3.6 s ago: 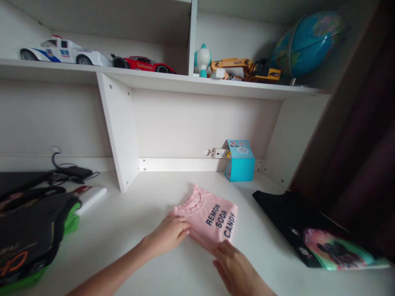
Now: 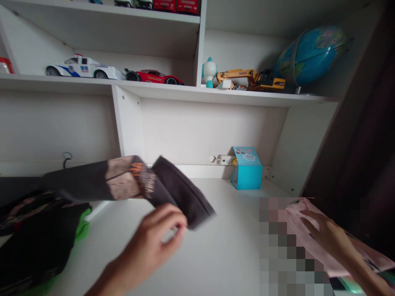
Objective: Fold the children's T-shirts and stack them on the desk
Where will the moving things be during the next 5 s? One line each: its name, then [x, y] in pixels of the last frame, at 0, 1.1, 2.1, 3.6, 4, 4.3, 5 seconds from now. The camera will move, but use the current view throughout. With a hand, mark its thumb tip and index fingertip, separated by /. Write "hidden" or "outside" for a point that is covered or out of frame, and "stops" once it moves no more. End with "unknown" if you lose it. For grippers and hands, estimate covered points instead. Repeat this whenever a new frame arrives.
pink T-shirt with black lettering: [327, 237] [318, 236] stops
dark gray T-shirt with CHINA print: [142, 183] [221, 248] [208, 232] [202, 238] stops
left hand: [180, 224]/[183, 230] [227, 219]/[237, 216] unknown
right hand: [303, 218]/[299, 215] [236, 234]/[235, 211] [272, 156]/[278, 164] unknown

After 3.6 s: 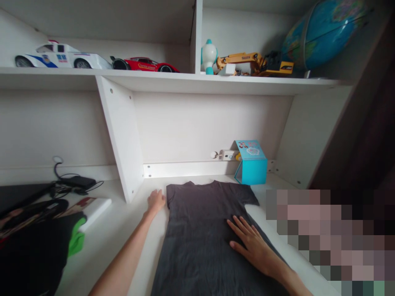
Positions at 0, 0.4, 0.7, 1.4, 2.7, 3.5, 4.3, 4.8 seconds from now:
dark gray T-shirt with CHINA print: [210, 243] [211, 244] [212, 247] [207, 245] [205, 237] [209, 245] [232, 247] [231, 242]
left hand: [165, 195]/[163, 189] [194, 205]/[197, 197] [190, 201]/[191, 201] [159, 191]/[159, 185] unknown

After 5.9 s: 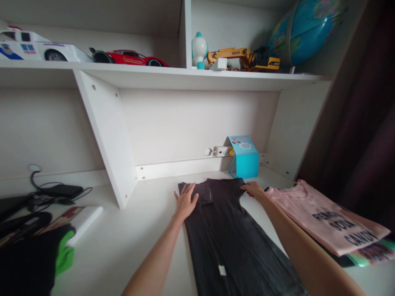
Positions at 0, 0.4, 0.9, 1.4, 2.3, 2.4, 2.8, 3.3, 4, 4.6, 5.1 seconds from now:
dark gray T-shirt with CHINA print: [228, 238] [223, 241] [224, 242] [217, 240] [215, 239] [216, 243] [220, 249] [238, 271] [218, 235] [223, 179] [231, 235]
left hand: [197, 195]/[196, 183] [191, 190]/[189, 182] [193, 192]/[195, 190] [194, 195]/[194, 190] [221, 200]/[206, 184] [224, 201]/[209, 186] outside/[237, 271] outside/[225, 295] [197, 207]/[194, 205] [201, 180]/[204, 176] [223, 218]/[224, 210]
right hand: [239, 184]/[242, 183] [202, 195]/[201, 190] [264, 251]/[258, 239] [247, 253]/[237, 242] outside/[252, 273] outside/[254, 278] outside/[260, 282] unknown

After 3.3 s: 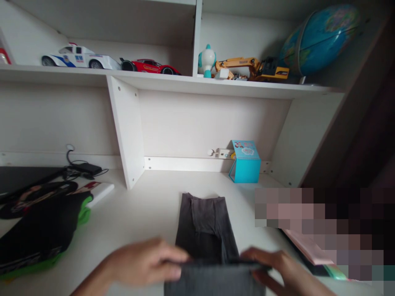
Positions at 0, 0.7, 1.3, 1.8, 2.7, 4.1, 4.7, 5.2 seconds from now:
dark gray T-shirt with CHINA print: [208, 247] [204, 221] [211, 173] [211, 220] [210, 213] [297, 220] [329, 230] [281, 219]
left hand: [181, 266]/[191, 258] [190, 198]/[188, 196] [192, 172]/[196, 169] [206, 206]/[210, 201] [215, 211]/[215, 201] [251, 217]/[253, 200] [301, 229]/[290, 211] [228, 223]/[226, 209]

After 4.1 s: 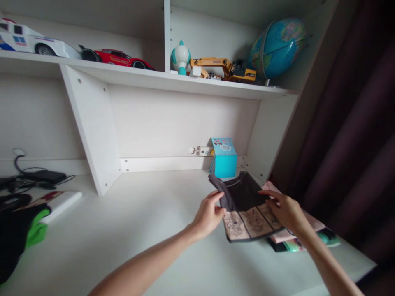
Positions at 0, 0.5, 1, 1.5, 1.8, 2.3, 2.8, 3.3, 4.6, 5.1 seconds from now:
dark gray T-shirt with CHINA print: [248, 210] [279, 214] stops
black T-shirt with white print: [15, 238] [15, 238] [15, 238] outside outside outside outside outside [49, 160] [139, 236]
bright green T-shirt: [37, 229] [37, 229] [37, 229] [37, 229] [28, 236] [28, 250] outside stops
left hand: [224, 211]/[227, 195] [267, 216]/[259, 200] [204, 220]/[204, 206] [44, 207]/[30, 212] [33, 217]/[34, 211] [45, 205]/[41, 202] [66, 228]/[64, 236] [34, 250]/[39, 250] [71, 221]/[70, 205] [161, 205]/[166, 196]
right hand: [269, 201]/[260, 194] [302, 202]/[293, 196] [281, 218]/[270, 213] [240, 210]/[238, 205] [231, 209]/[229, 204] [240, 215]/[238, 213] [198, 225]/[195, 227] [51, 245]/[56, 245] [128, 161]/[120, 164] [187, 210]/[186, 201]

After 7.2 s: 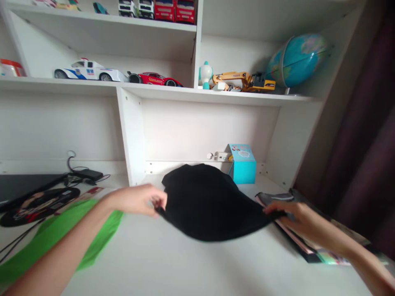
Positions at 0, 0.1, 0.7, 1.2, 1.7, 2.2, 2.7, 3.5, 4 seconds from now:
black T-shirt with white print: [207, 204] [207, 232] [205, 229] [201, 227] [203, 229] [201, 226] [201, 227] [203, 228] [207, 232]
left hand: [160, 219]/[163, 217] [159, 253]/[170, 246] [191, 204]/[188, 194] [159, 190]/[158, 184] [186, 198]/[194, 192] [152, 179]/[154, 178] [184, 196]/[182, 188] [180, 196]/[178, 188] [157, 191]/[153, 187]
right hand: [280, 221]/[269, 218] [278, 254]/[265, 244] [218, 207]/[217, 200] [198, 197]/[200, 190] unknown

